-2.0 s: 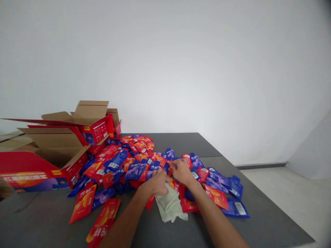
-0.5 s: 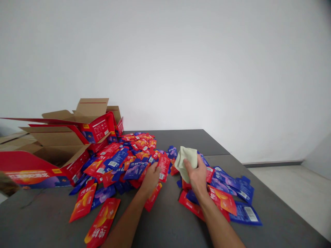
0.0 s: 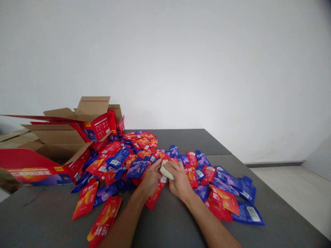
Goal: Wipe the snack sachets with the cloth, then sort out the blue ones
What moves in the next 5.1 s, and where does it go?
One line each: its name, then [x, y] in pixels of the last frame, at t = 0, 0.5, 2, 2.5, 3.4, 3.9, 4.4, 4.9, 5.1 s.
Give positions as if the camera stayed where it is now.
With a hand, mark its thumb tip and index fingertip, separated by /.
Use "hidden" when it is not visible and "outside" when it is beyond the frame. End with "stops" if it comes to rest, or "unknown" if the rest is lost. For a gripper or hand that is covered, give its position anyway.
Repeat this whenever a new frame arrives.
pale green cloth: [167, 170] [171, 168] [165, 177] [178, 166] [180, 166] [181, 165] [181, 164] [168, 171] [177, 164]
red snack sachet: [163, 174] [165, 175] [161, 161] [145, 156] [146, 162] stops
red snack sachet: hidden hidden hidden hidden [172, 163] [172, 163] [174, 164] [168, 162] [169, 172]
left hand: [163, 177]/[166, 158] [163, 181]/[167, 159] [160, 162]/[160, 157] [153, 164]/[154, 161] [157, 162]/[158, 158] [168, 160]/[167, 160] [172, 164]/[172, 161] [167, 176]/[169, 161] [169, 180]/[172, 161]
right hand: [171, 176]/[161, 166] [175, 172]/[166, 164] [168, 180]/[159, 177] [184, 173]/[177, 165] [185, 173]/[178, 165] [186, 171]/[180, 165] [185, 170]/[179, 162] [172, 175]/[164, 166] [179, 168]/[173, 158]

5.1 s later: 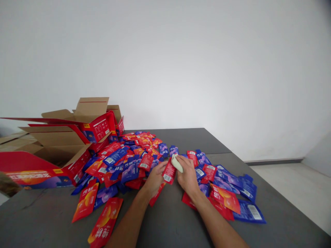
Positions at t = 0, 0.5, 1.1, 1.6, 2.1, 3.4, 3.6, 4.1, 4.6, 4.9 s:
pale green cloth: [177, 163] [169, 173] [165, 174] [168, 172] [183, 163] [165, 175] [161, 181] [179, 167] [163, 177] [171, 167]
red snack sachet: [170, 172] [164, 158] [159, 167] [166, 165] [147, 154] [144, 161] stops
red snack sachet: hidden hidden hidden hidden hidden [166, 163] [163, 163] [164, 168] [166, 162] [163, 175]
left hand: [169, 180]/[172, 161] [162, 172]/[159, 154] [158, 160]/[162, 162] [165, 163]/[167, 156] [150, 162]/[150, 156] [162, 159]/[168, 159] [154, 156]/[163, 156] [163, 168]/[161, 155] [158, 159]/[165, 157] [160, 159]/[169, 158]
right hand: [180, 168]/[173, 158] [172, 175]/[164, 168] [167, 177]/[162, 169] [171, 176]/[163, 170] [187, 170]/[183, 161] [170, 180]/[159, 173] [167, 188]/[155, 180] [179, 164]/[178, 156] [165, 180]/[157, 171] [175, 174]/[167, 161]

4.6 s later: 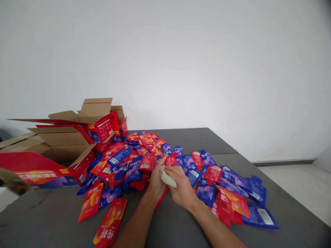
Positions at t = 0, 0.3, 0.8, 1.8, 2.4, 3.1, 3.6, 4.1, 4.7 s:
pale green cloth: [168, 178] [175, 168] [167, 183] [189, 166] [182, 164] [181, 165] [175, 171] [170, 177] [168, 178]
red snack sachet: [170, 163] [169, 176] [166, 163] [168, 168] stops
blue snack sachet: hidden hidden [178, 164] [179, 164] [173, 170] [176, 173] [166, 163] [166, 169] [172, 163]
left hand: [163, 160]/[169, 158] [165, 160]/[174, 159] [162, 164]/[165, 155] [187, 184]/[191, 174] [173, 179]/[176, 162] [173, 184]/[175, 158] [165, 164]/[162, 155] [164, 160]/[167, 164] [167, 162]/[170, 163]
right hand: [170, 181]/[162, 171] [180, 175]/[172, 162] [172, 187]/[161, 182] [195, 173]/[189, 167] [186, 168]/[179, 157] [186, 172]/[176, 160] [179, 176]/[171, 167] [174, 181]/[164, 170] [173, 182]/[163, 172]

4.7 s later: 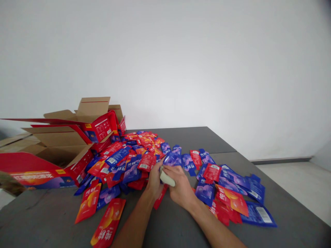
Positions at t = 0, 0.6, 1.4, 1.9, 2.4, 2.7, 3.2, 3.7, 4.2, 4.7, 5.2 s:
pale green cloth: [167, 178] [185, 174] [183, 179] [183, 183] [183, 177] [182, 173] [183, 166] [181, 164] [170, 175] [181, 168] [173, 169]
blue snack sachet: [170, 163] [151, 159] [155, 164] stops
blue snack sachet: hidden hidden hidden hidden hidden hidden [168, 164] [171, 170] [170, 164] [167, 167] [165, 176]
left hand: [165, 161]/[168, 162] [157, 165]/[158, 159] [173, 176]/[174, 176] [171, 181]/[177, 171] [180, 183]/[181, 172] [183, 184]/[184, 170] [168, 178]/[168, 155] [169, 185]/[174, 156] [166, 178]/[168, 155] [166, 168]/[161, 152] [166, 162]/[169, 161]
right hand: [172, 181]/[161, 172] [184, 168]/[185, 167] unknown

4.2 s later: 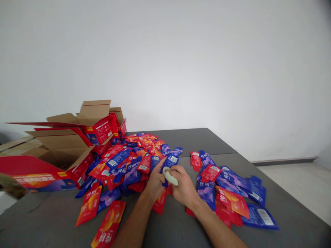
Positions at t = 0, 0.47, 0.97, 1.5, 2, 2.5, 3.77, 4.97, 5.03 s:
pale green cloth: [170, 176] [180, 170] [173, 171] [171, 178] [185, 168] [190, 169] [180, 166] [174, 170] [178, 168]
blue snack sachet: [170, 165] [166, 169] [165, 177] [161, 162] hidden hidden hidden hidden hidden
blue snack sachet: [176, 152] [176, 152] [176, 152] [176, 152] [176, 152] [179, 150] hidden [168, 176] [170, 175]
left hand: [166, 180]/[168, 156] [166, 170]/[161, 154] [165, 164]/[169, 163] [166, 165]/[163, 156] [173, 166]/[174, 164] [182, 159]/[178, 152] unknown
right hand: [173, 181]/[163, 173] [178, 168]/[176, 161] [176, 174]/[169, 165] [175, 183]/[165, 177] [188, 174]/[183, 169] [190, 166]/[188, 163] [183, 170]/[176, 159] [177, 174]/[169, 165] [180, 171]/[173, 162]

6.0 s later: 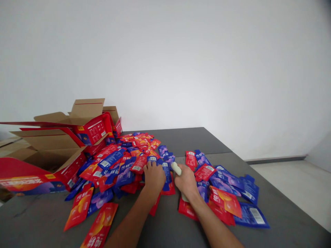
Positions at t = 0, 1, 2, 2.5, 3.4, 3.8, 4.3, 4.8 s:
pale green cloth: [176, 169] [181, 168] [170, 169] [179, 167] [165, 175] [164, 181] [183, 174] [185, 171]
blue snack sachet: [165, 176] [162, 183] stops
blue snack sachet: [163, 150] [165, 148] [163, 172] [164, 169] [159, 163] [160, 159] [164, 170] [163, 174]
left hand: [162, 169]/[162, 168] [166, 155]/[167, 150] [163, 184]/[166, 160] [161, 179]/[163, 158] [155, 161]/[161, 162] [160, 163]/[161, 159] [167, 176]/[169, 172] [181, 193]/[186, 189]
right hand: [180, 174]/[174, 173] [181, 168]/[178, 166] [174, 173]/[166, 162] [176, 166]/[175, 158] [167, 178]/[158, 170] [167, 181]/[157, 177] [184, 169]/[180, 167] [185, 164]/[183, 161]

